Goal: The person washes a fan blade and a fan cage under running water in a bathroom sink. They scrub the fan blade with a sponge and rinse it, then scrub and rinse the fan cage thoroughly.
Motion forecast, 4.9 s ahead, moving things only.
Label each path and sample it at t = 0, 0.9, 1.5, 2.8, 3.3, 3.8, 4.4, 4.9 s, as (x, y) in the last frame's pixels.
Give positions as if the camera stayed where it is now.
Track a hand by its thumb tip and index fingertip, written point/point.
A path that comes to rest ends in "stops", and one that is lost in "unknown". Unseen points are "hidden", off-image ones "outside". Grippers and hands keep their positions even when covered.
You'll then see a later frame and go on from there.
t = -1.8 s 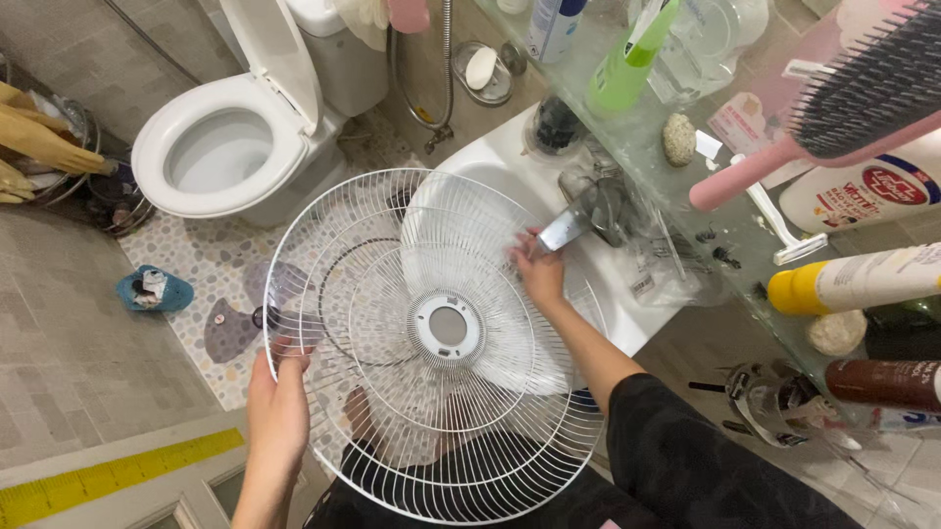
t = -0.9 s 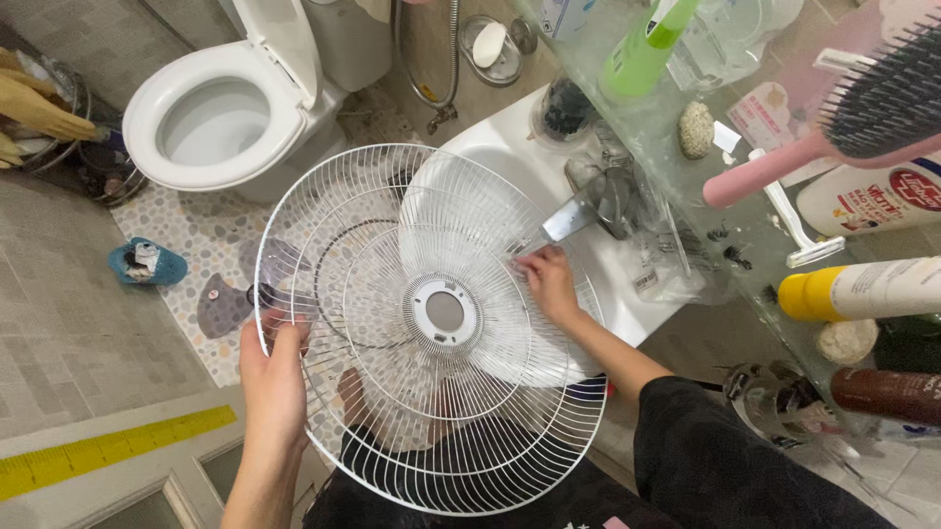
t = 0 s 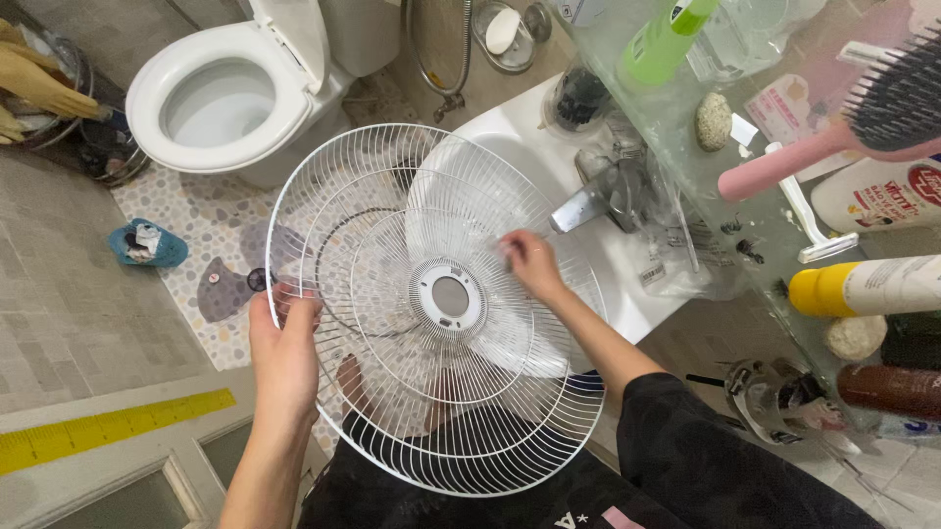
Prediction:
small white scrubbing sponge: (501, 248) (507, 237) (479, 241) (492, 209) (472, 267) hidden hidden (573, 328)
right hand: (507, 251)/(502, 243) (503, 247)/(504, 240) (480, 246)/(483, 242) (489, 216)/(497, 212) (481, 261)/(478, 257) (531, 236)/(535, 234) (538, 234)/(542, 220) (584, 322)/(584, 314)

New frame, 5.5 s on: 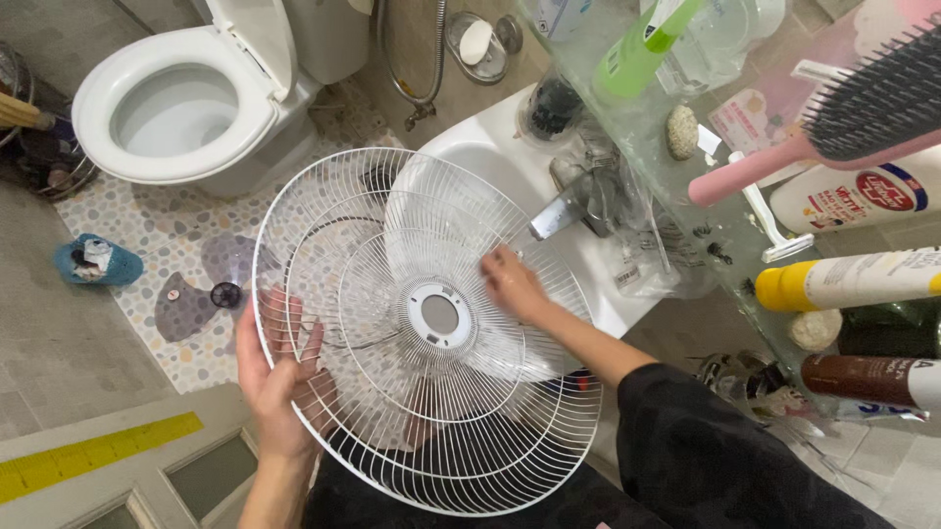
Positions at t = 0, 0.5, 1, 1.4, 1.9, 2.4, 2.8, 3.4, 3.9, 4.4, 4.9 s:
small white scrubbing sponge: (485, 269) (480, 256) (468, 236) (452, 247) (479, 212) (517, 254) (502, 252) (472, 260) (456, 277) (500, 258) (477, 260)
left hand: (304, 364)/(262, 292) (297, 353)/(260, 281) (293, 343)/(255, 273) (284, 340)/(250, 270) (406, 440)/(351, 439) (309, 348)/(315, 389) (296, 254)/(292, 305) (290, 258)/(287, 306) (287, 249)/(288, 303) stops
right hand: (490, 284)/(486, 271) (481, 261)/(483, 244) (471, 239)/(472, 224) (455, 255)/(455, 242) (487, 221)/(489, 208) (515, 265)/(517, 258) (499, 260)/(501, 254) (472, 267)/(476, 261) (461, 283)/(465, 271) (493, 264)/(511, 264) (471, 262)/(477, 263)

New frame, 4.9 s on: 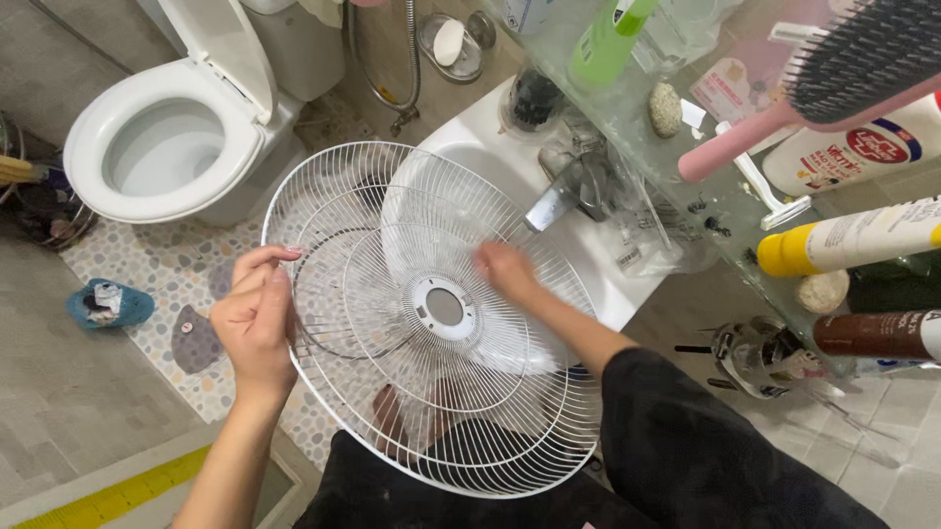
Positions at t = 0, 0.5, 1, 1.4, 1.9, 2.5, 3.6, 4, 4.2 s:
small white scrubbing sponge: (479, 254) (450, 258) (482, 242) (494, 234) (485, 269) (515, 249) (493, 255) (480, 251) (489, 242)
left hand: (283, 272)/(293, 320) (269, 272)/(290, 323) (332, 352)/(266, 282) (332, 365)/(322, 391) (269, 235)/(274, 280) (294, 291)/(312, 273) (290, 251)/(295, 268) (280, 246)/(284, 269) (278, 247)/(283, 271)
right hand: (474, 257)/(480, 257) (451, 263)/(455, 260) (484, 253)/(488, 243) (495, 240)/(492, 225) (490, 273)/(490, 266) (513, 249)/(517, 240) (494, 266)/(489, 257) (487, 263)/(484, 254) (492, 250)/(491, 247)

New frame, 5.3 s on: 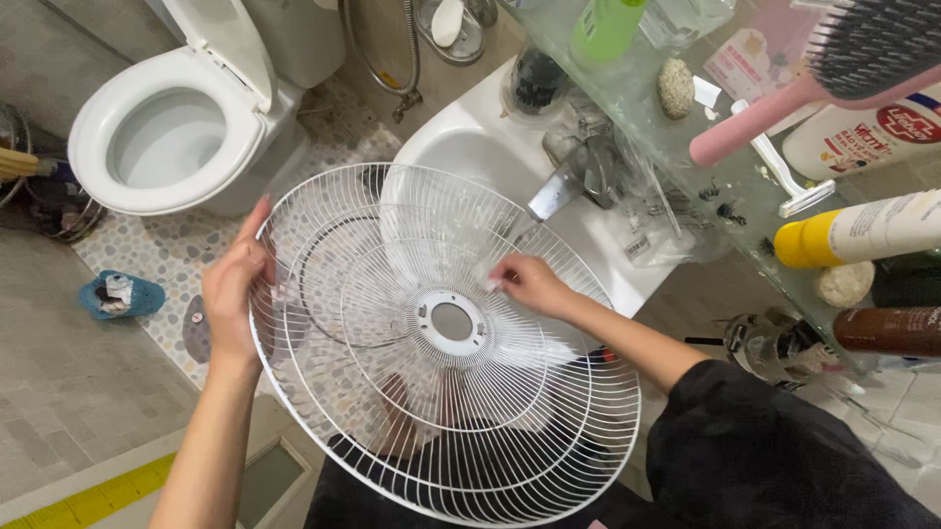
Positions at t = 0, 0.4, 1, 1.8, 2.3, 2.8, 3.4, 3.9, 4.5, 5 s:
small white scrubbing sponge: (493, 281) (459, 303) (506, 254) (505, 220) (511, 231) (533, 243) (522, 234) (523, 235) (503, 220) (484, 223)
left hand: (248, 252)/(267, 283) (237, 247)/(254, 283) (240, 256)/(261, 292) (253, 317)/(276, 298) (469, 473)/(435, 483) (348, 362)/(323, 396) (321, 321)/(293, 349) stops
right hand: (498, 285)/(494, 278) (472, 310)/(470, 301) (511, 265)/(516, 258) (512, 229)/(510, 208) (521, 249)/(506, 229) (549, 264)/(529, 245) (526, 247)/(519, 236) (515, 244)/(511, 234) (501, 219)/(508, 216) (493, 226)/(493, 222)

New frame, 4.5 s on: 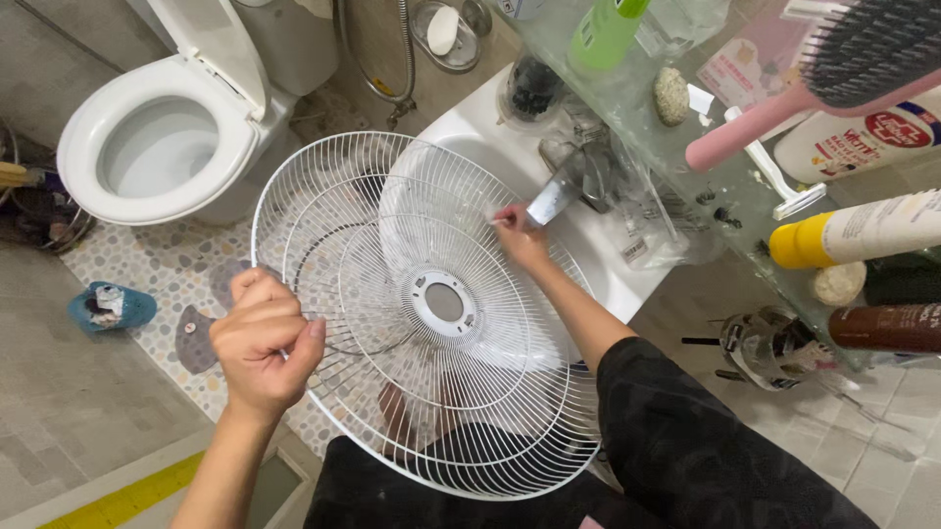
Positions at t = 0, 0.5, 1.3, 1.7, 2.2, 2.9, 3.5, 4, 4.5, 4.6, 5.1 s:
small white scrubbing sponge: (496, 222) (476, 225) (492, 226) (495, 251) (487, 258) (474, 275) (510, 239) (461, 274) (468, 247) (447, 271) (468, 271)
left hand: (320, 321)/(294, 346) (316, 316)/(292, 344) (248, 335)/(287, 344) (388, 419)/(379, 432) (373, 397)/(354, 427) (314, 291)/(289, 324) (300, 292)/(272, 325) (298, 257)/(272, 294) (286, 259)/(262, 292) (278, 252)/(254, 288) (278, 245)/(252, 284)
right hand: (493, 221)/(500, 218) (485, 228)/(485, 224) (501, 227)/(500, 219) (501, 257)/(499, 247) (497, 266)/(489, 258) (489, 283)/(485, 276) (514, 244)/(506, 233) (465, 287)/(464, 266) (466, 256)/(468, 244) (451, 283)/(447, 269) (472, 281)/(470, 267)

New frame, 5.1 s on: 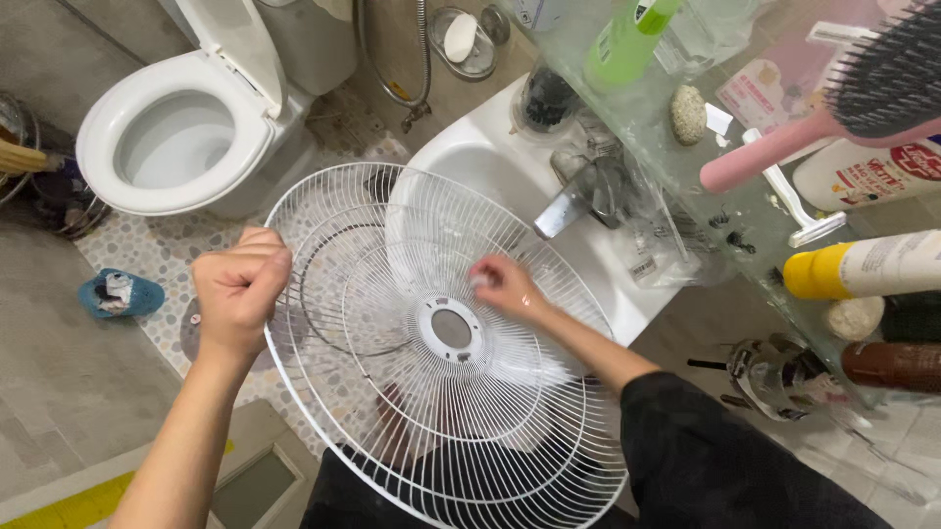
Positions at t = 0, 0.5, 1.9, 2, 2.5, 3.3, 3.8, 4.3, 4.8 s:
white wire fan cage: (450, 329) (443, 319) (435, 323) (437, 320) (434, 321) (435, 319) (429, 316) (431, 319) (434, 322)
small white scrubbing sponge: (476, 282) (506, 227) (476, 301) (496, 283) (474, 298) (463, 318) (432, 332) (423, 291) (498, 255)
left hand: (287, 257)/(260, 295) (346, 418)/(338, 391) (387, 459)/(360, 444) (386, 457)/(360, 440) (378, 457)/(355, 441) (379, 459)/(354, 439) (374, 454)/(353, 433) stops
right hand: (480, 292)/(478, 278) (504, 231)/(511, 220) (478, 306)/(477, 301) (488, 299)/(488, 301) (473, 310)/(472, 306) (471, 334)/(465, 318) (441, 332)/(432, 323) (437, 293)/(432, 285) (513, 250)/(505, 241)

